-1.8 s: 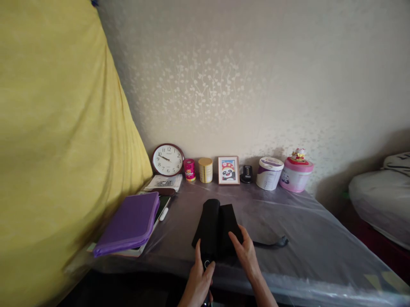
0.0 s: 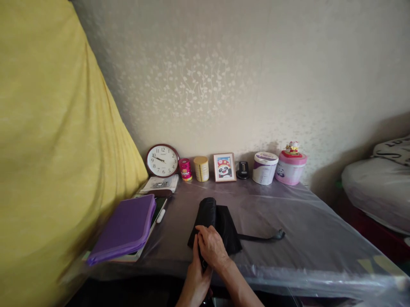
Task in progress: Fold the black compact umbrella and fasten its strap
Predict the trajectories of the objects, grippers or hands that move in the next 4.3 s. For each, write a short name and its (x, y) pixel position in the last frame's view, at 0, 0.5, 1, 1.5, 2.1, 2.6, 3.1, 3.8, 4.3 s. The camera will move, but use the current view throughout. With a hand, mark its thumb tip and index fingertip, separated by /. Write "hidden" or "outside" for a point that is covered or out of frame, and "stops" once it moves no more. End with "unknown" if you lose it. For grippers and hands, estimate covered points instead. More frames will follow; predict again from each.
right hand: (202, 234)/(195, 228) (203, 236)/(194, 231) (202, 221)/(197, 220) (209, 203)/(207, 197) (233, 219)/(232, 216) (223, 231)/(225, 223) (206, 232)/(203, 224) (207, 228)/(203, 230) (204, 220)/(212, 206)

